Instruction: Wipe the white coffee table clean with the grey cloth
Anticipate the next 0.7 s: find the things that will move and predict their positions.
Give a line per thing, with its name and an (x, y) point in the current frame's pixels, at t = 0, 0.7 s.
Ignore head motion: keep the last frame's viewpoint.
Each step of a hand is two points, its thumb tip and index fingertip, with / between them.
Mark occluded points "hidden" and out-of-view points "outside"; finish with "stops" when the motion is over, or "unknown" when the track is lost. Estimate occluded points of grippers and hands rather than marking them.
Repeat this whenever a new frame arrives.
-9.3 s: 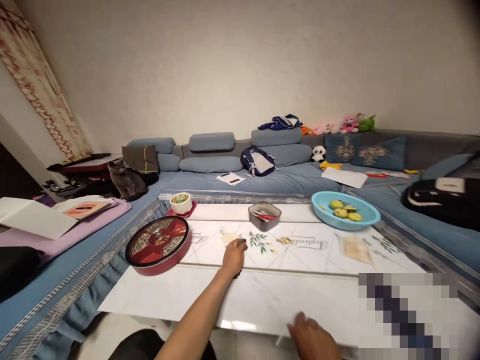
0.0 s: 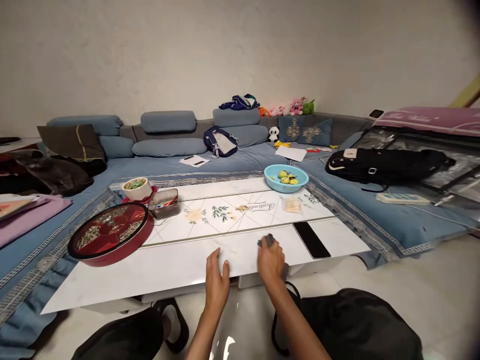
grey cloth: (273, 250) (277, 237)
left hand: (225, 260)/(220, 249) (207, 268)/(201, 257)
right hand: (259, 247)/(260, 238) (269, 233)/(265, 225)

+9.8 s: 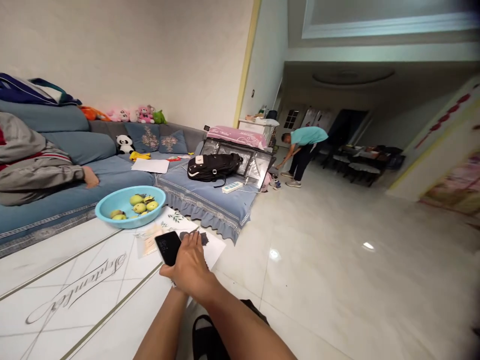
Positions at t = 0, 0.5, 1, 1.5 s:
grey cloth: (180, 280) (201, 258) (147, 326) outside
black smartphone: (165, 262) (160, 258) (167, 254) (132, 293)

